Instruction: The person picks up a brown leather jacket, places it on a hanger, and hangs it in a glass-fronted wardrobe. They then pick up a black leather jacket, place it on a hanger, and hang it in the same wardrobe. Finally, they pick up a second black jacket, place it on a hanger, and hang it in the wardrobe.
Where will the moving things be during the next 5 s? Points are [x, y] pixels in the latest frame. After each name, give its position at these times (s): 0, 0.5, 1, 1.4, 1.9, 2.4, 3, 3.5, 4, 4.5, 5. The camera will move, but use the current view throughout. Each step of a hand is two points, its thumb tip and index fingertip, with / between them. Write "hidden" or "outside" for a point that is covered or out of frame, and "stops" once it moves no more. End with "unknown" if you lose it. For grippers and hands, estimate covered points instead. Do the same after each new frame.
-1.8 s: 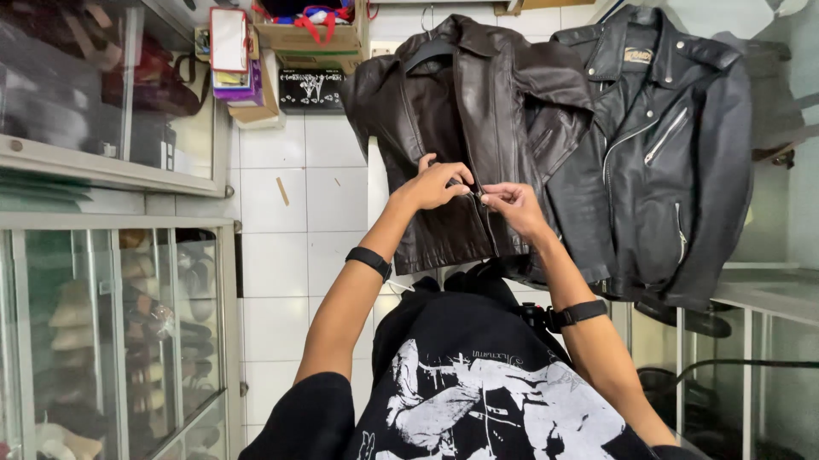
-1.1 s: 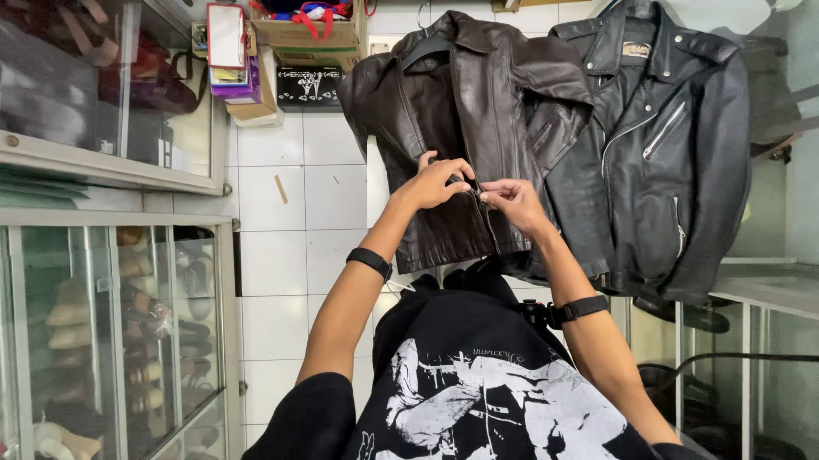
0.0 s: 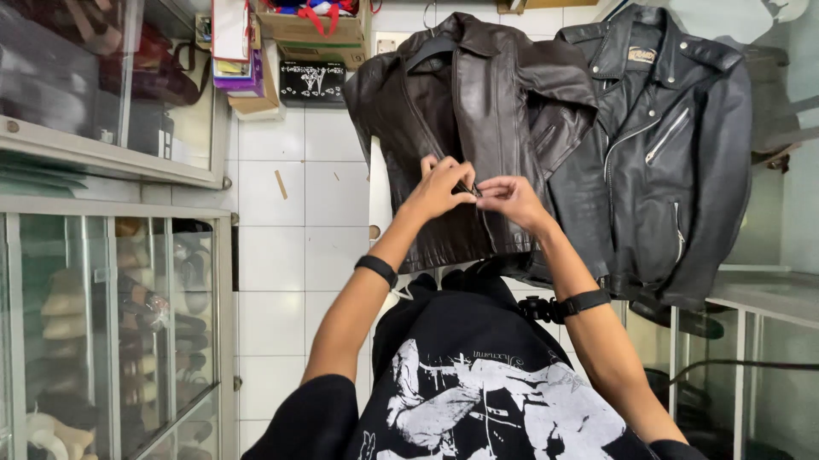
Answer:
left hand: [475, 202]/[466, 186] [475, 210]/[472, 190] [463, 187]/[468, 175] [463, 186]/[465, 177] [461, 182]/[456, 170] [458, 187]/[457, 184] [466, 181]/[467, 178] [476, 185]/[464, 183] [471, 170]/[461, 170] [473, 184]/[464, 181] [477, 169]/[469, 170]
right hand: [482, 202]/[479, 189] [479, 213]/[480, 173] [476, 211]/[478, 179] [462, 206]/[477, 188] [466, 204]/[478, 192] [471, 203]/[467, 196] [475, 195]/[472, 187] [472, 197]/[477, 185] [474, 195]/[487, 186] [467, 207]/[481, 200] [467, 186]/[484, 192]

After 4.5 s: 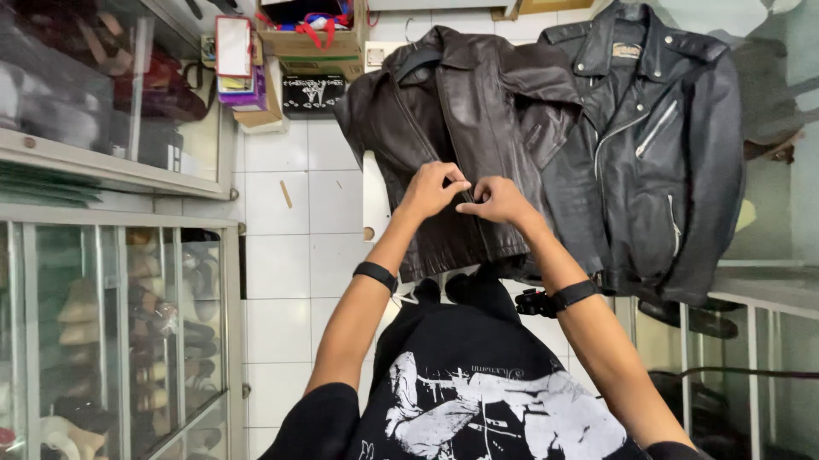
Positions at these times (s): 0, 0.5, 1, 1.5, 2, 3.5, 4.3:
brown leather jacket on a black hanger: [453, 149] [454, 152] [457, 153] [452, 149] [461, 141] [439, 133] [418, 138]
left hand: [469, 185]/[460, 182] [473, 170]/[465, 171] [471, 192]/[462, 190] [460, 189]/[457, 185] [473, 218]/[447, 172] [444, 160]/[433, 157] [416, 154]/[409, 148]
right hand: [464, 208]/[478, 201] [465, 187]/[481, 193] [462, 200]/[476, 203] [458, 205]/[476, 206] [469, 196]/[463, 169] [437, 137]/[438, 135] [400, 81]/[403, 80]

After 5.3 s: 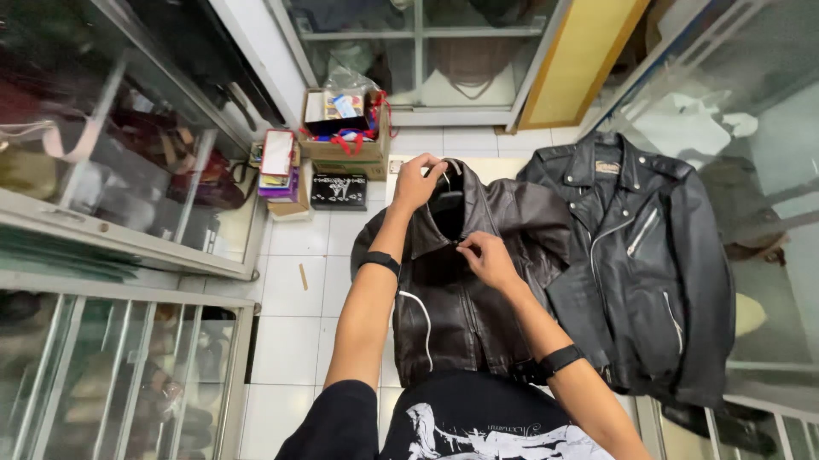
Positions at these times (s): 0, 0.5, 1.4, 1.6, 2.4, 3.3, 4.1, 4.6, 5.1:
brown leather jacket on a black hanger: [463, 279] [466, 274] [483, 247] [500, 206] [737, 334] outside outside outside outside
left hand: [445, 164]/[438, 165] [478, 159]/[464, 156] [445, 233]/[420, 209] [495, 220]/[471, 195] outside outside outside outside outside
right hand: [459, 249]/[465, 246] [483, 205]/[507, 182] [514, 179]/[521, 140] [571, 153]/[628, 104] outside outside outside outside outside

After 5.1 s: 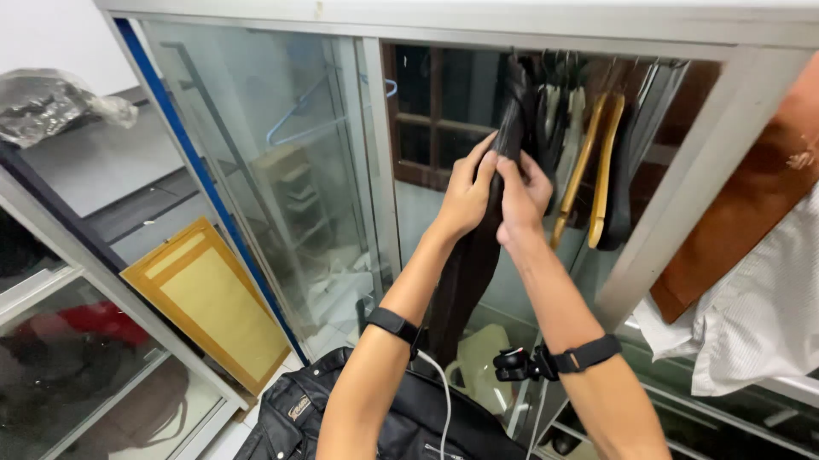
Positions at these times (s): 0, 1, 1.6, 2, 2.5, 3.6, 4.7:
brown leather jacket on a black hanger: [476, 243] [469, 238] [501, 278] stops
black biker jacket with silver zippers: [314, 422] [314, 422] [314, 422] [354, 453] outside outside outside
left hand: [494, 154]/[501, 134] [443, 266]/[444, 248] [353, 436]/[337, 421] outside outside outside outside
right hand: [504, 159]/[504, 145] [453, 265]/[471, 240] [364, 430]/[361, 403] outside/[362, 457] outside/[367, 437] [384, 454]/[374, 421] outside

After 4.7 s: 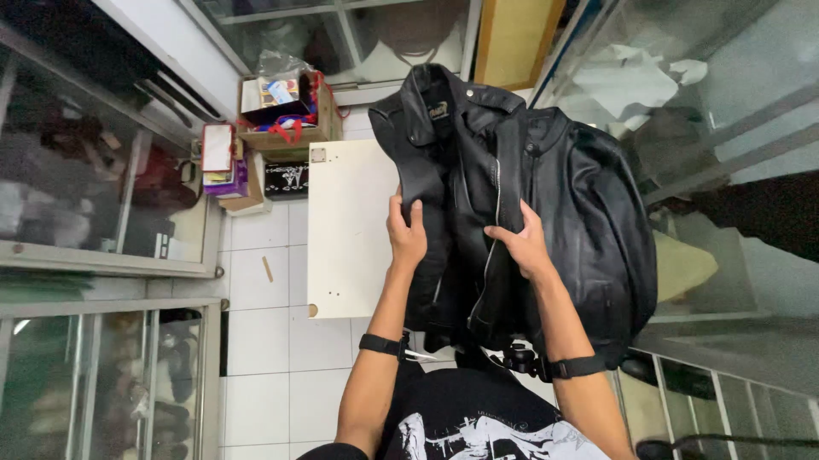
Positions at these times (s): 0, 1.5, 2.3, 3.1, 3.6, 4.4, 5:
black biker jacket with silver zippers: [454, 204] [400, 219] [371, 240] stops
wooden hanger: outside outside outside outside outside outside [527, 172]
left hand: [419, 200]/[412, 188] [383, 238]/[372, 219] [750, 287]/[788, 264] outside outside [768, 308]/[807, 278] [415, 243]/[427, 219]
right hand: [486, 231]/[496, 198] [440, 254]/[463, 216] [761, 285]/[803, 271] outside outside [711, 305]/[784, 293] [440, 241]/[451, 209]

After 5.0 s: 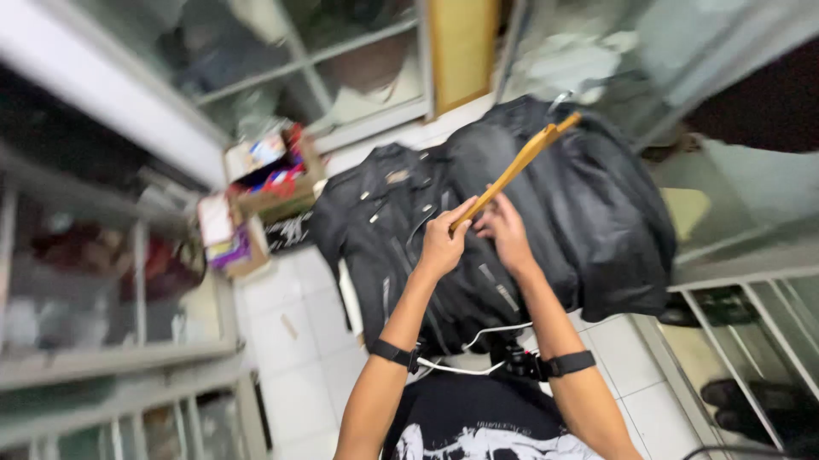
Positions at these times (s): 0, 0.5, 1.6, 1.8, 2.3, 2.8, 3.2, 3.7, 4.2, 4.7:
black biker jacket with silver zippers: [416, 249] [416, 249] [388, 262] [376, 263] [357, 270] [373, 269] [370, 266] [373, 269] [375, 275] [381, 263]
wooden hanger: [537, 143] [396, 176] [433, 185] [383, 196] [344, 181] [346, 208] [340, 207] [327, 206] [328, 213] [343, 203]
left hand: [466, 221]/[472, 196] [387, 266]/[377, 239] [330, 248]/[311, 233] [317, 253]/[298, 237] [306, 260]/[284, 243] [342, 253]/[317, 234] [359, 223]/[352, 211] [353, 223]/[344, 222] [347, 222]/[342, 222] [342, 247]/[317, 221]
right hand: [484, 216]/[484, 189] [393, 233]/[390, 224] [460, 210]/[468, 204] [412, 213]/[419, 206] [368, 198]/[377, 191] [359, 220]/[360, 215] [384, 229]/[372, 220] [385, 239]/[383, 235] [418, 234]/[422, 223] [362, 214]/[363, 206]

